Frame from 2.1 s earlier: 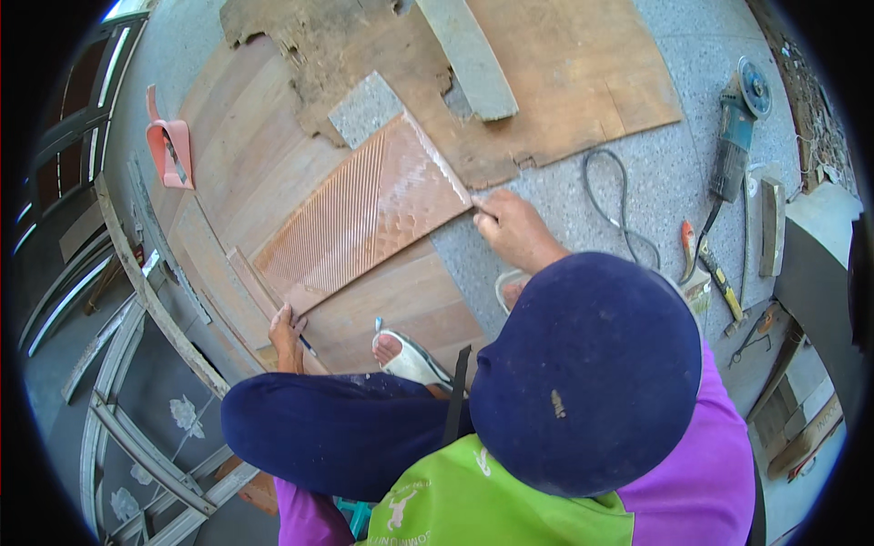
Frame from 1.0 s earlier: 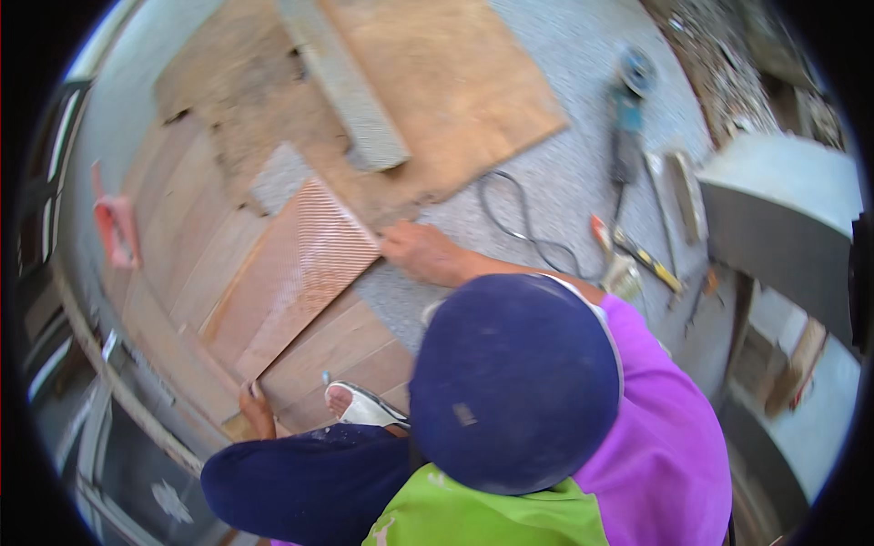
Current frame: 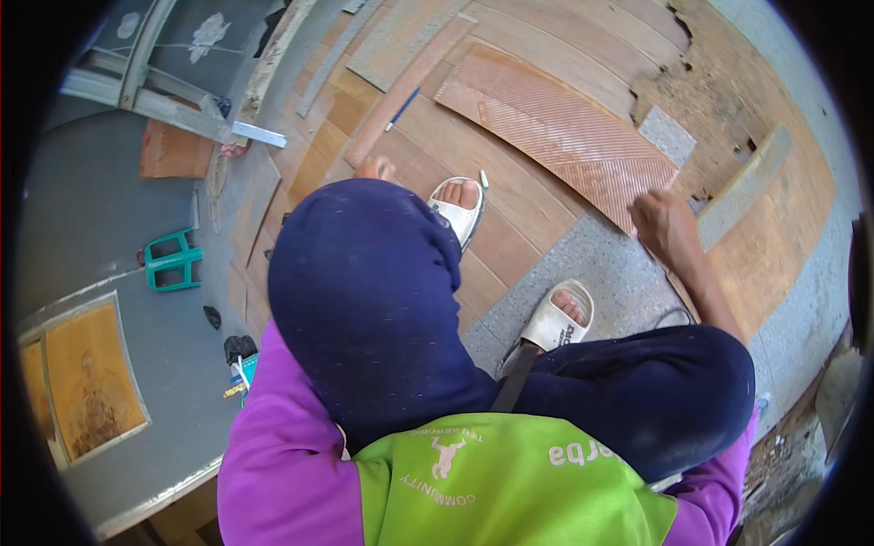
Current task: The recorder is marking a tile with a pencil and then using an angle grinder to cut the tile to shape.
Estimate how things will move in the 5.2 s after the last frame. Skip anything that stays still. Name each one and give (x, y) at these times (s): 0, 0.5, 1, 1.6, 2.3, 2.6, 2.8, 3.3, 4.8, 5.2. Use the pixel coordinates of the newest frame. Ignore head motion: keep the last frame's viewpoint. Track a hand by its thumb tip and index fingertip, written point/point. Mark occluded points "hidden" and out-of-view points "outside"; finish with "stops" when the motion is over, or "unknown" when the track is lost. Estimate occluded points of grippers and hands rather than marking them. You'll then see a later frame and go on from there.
reddish tile with ribbed back: (560, 132) (539, 125) stops
blue pencil with white end: (403, 108) (397, 108) (397, 108) (456, 100) (693, 140) (669, 135) (663, 134) (662, 133) (653, 114) (530, 38)
left hand: (390, 167)/(382, 161) (388, 122)/(381, 116) (392, 125)/(387, 121) (466, 115)/(472, 117) (537, 164)/(563, 126) (534, 167)/(561, 128) (533, 169)/(560, 129) (534, 169)/(560, 129) (543, 162)/(566, 132) (539, 161)/(562, 139)
right hand: (631, 209)/(641, 213) (636, 165)/(647, 171) (489, 166)/(492, 159) (496, 130)/(496, 113) (675, 134)/(669, 148) (653, 135)/(651, 149) (647, 138)/(645, 150) (648, 140)/(646, 151) (641, 125)/(642, 135) (547, 75)/(548, 77)

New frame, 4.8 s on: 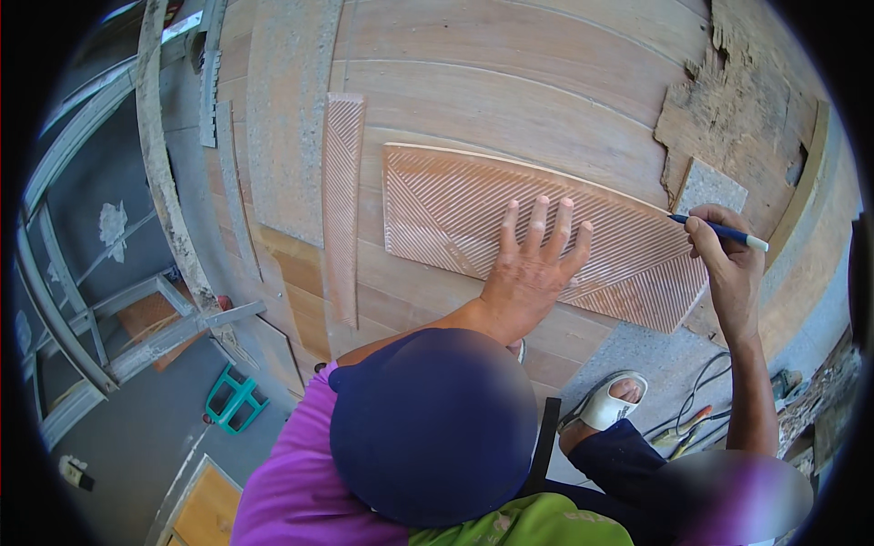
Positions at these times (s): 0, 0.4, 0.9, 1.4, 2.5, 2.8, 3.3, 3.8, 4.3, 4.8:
reddish tile with ribbed back: (539, 232) (539, 232) (539, 232) (539, 232) (539, 232) (539, 232) (539, 232) (559, 195) (515, 191) (359, 272)
blue pencil with white end: (720, 231) (501, 189) (396, 202) (467, 327) (451, 341) (345, 363) (338, 405) (338, 405) (338, 405) hidden
left hand: (566, 269)/(586, 225) (560, 267)/(581, 230) (574, 250)/(593, 214) (464, 296)/(459, 286) (545, 282)/(546, 267) (492, 335)/(491, 315) (420, 261)/(393, 237) (420, 206)/(394, 195) (365, 225)/(368, 227) (261, 293)/(271, 299)
right hand: (695, 220)/(692, 217) (541, 170)/(540, 158) (466, 144)/(481, 144) (514, 234)/(539, 225) (507, 277)/(531, 275) (394, 306)/(394, 296) (710, 208)/(721, 214) (717, 228)/(716, 244) (703, 196)/(702, 201) (430, 268)/(443, 265)

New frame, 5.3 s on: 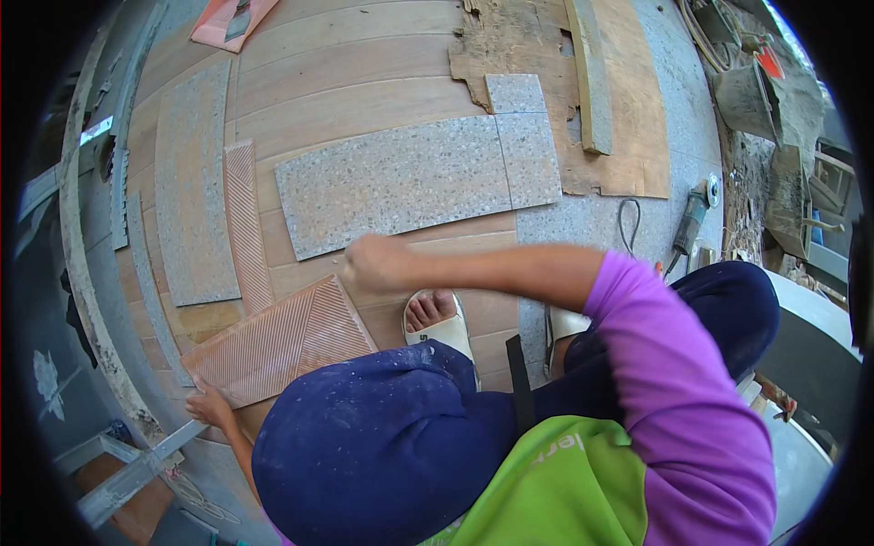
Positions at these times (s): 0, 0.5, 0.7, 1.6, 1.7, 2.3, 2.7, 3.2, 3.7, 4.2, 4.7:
grey speckled L-shaped tile: (423, 175) (423, 175) (420, 179) (553, 39) (587, 46) (572, 63) (577, 62) stops
teal angle grinder: (694, 218) (694, 218) (694, 218) (694, 218) (694, 218) (694, 218) (694, 218) (681, 207) (719, 196) (724, 189) (714, 202)
left hand: (194, 373)/(193, 392) (410, 238)/(426, 236) (402, 229)/(425, 231) outside outside/(533, 2) (540, 38)/(527, 40) (548, 72)/(535, 76) (593, 81)/(568, 65) (708, 246)/(685, 230) (716, 237)/(700, 221) (705, 250)/(694, 225)
right hand: (357, 264)/(363, 262) (478, 83)/(485, 77) (472, 81)/(486, 76) (614, 84)/(611, 108) (626, 90)/(624, 111) (616, 102)/(615, 123) (670, 139)/(664, 146) (667, 208)/(676, 222) (718, 203)/(696, 186) (735, 188)/(710, 174) (734, 204)/(706, 186)

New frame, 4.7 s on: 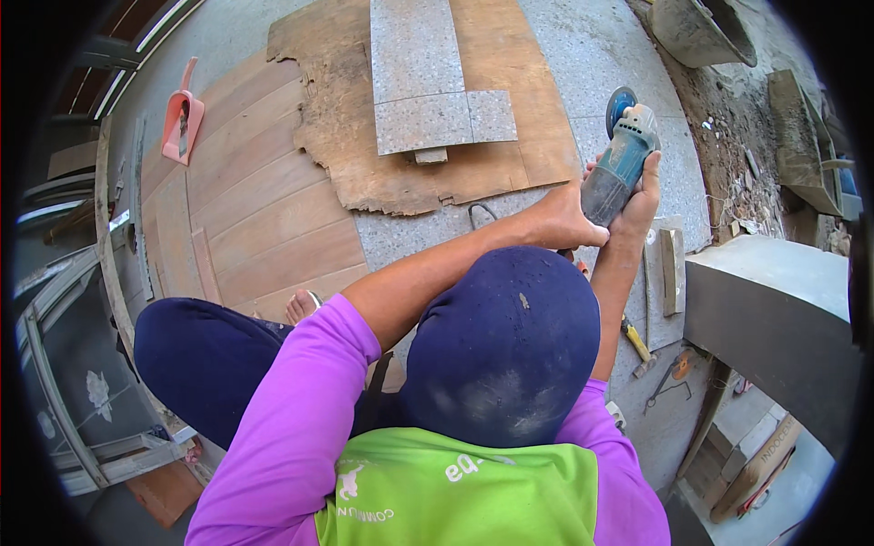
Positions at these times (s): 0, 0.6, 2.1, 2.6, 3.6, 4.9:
teal angle grinder: (617, 164) (609, 173) (522, 106) (498, 114) (512, 185) (510, 188)
left hand: (607, 237)/(600, 206) (601, 246)/(591, 203) (423, 137)/(420, 102) (435, 148)/(435, 95) stops
right hand: (664, 157)/(616, 146) (662, 163)/(611, 154) (523, 114)/(543, 126) (496, 123)/(517, 131) (501, 206)/(522, 209) (500, 214)/(523, 218)

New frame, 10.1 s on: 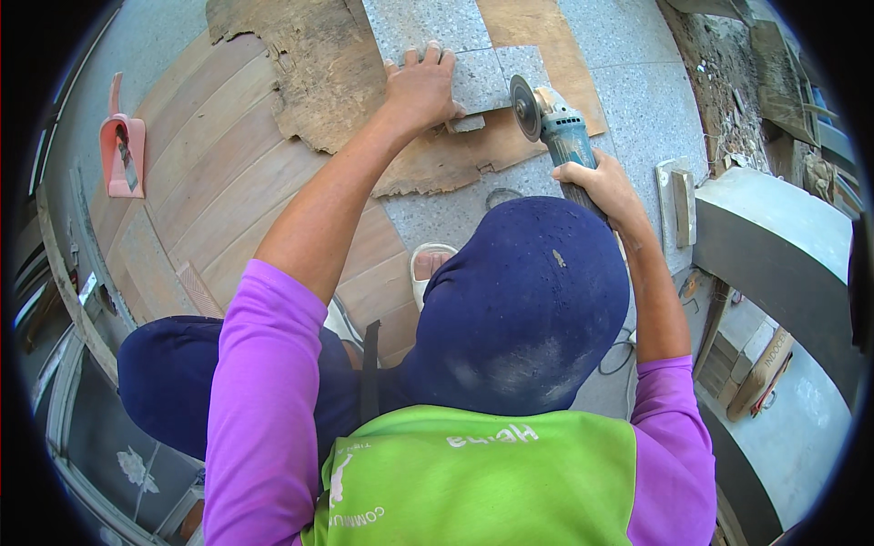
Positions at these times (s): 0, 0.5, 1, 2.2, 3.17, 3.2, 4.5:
teal angle grinder: (565, 142) (566, 140) (566, 138) (565, 129) (563, 122) (563, 122) (561, 113)
right hand: (560, 172)/(571, 170) (560, 169)/(570, 168) (560, 166)/(570, 165) (559, 157)/(569, 157) (556, 147)/(564, 148) (556, 147)/(564, 148) (553, 133)/(563, 140)

